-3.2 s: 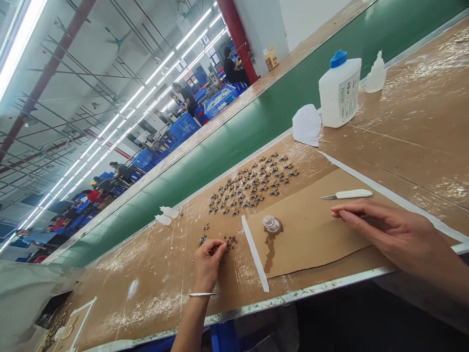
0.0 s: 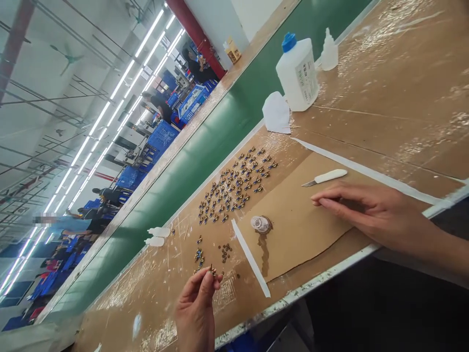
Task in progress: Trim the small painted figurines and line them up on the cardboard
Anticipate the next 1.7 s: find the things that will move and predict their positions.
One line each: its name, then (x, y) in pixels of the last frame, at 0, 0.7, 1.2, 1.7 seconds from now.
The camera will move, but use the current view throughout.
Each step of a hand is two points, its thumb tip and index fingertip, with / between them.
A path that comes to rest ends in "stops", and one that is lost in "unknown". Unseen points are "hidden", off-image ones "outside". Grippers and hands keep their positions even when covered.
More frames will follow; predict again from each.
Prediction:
small painted figurine: (213, 272) (235, 245) (252, 217) (255, 212)
left hand: (210, 274)/(206, 269) (233, 247)/(227, 246) (255, 222)/(246, 220) (260, 216)/(250, 216)
right hand: (325, 201)/(316, 203) (328, 200)/(318, 200) (333, 197)/(322, 196) (337, 192)/(325, 194)

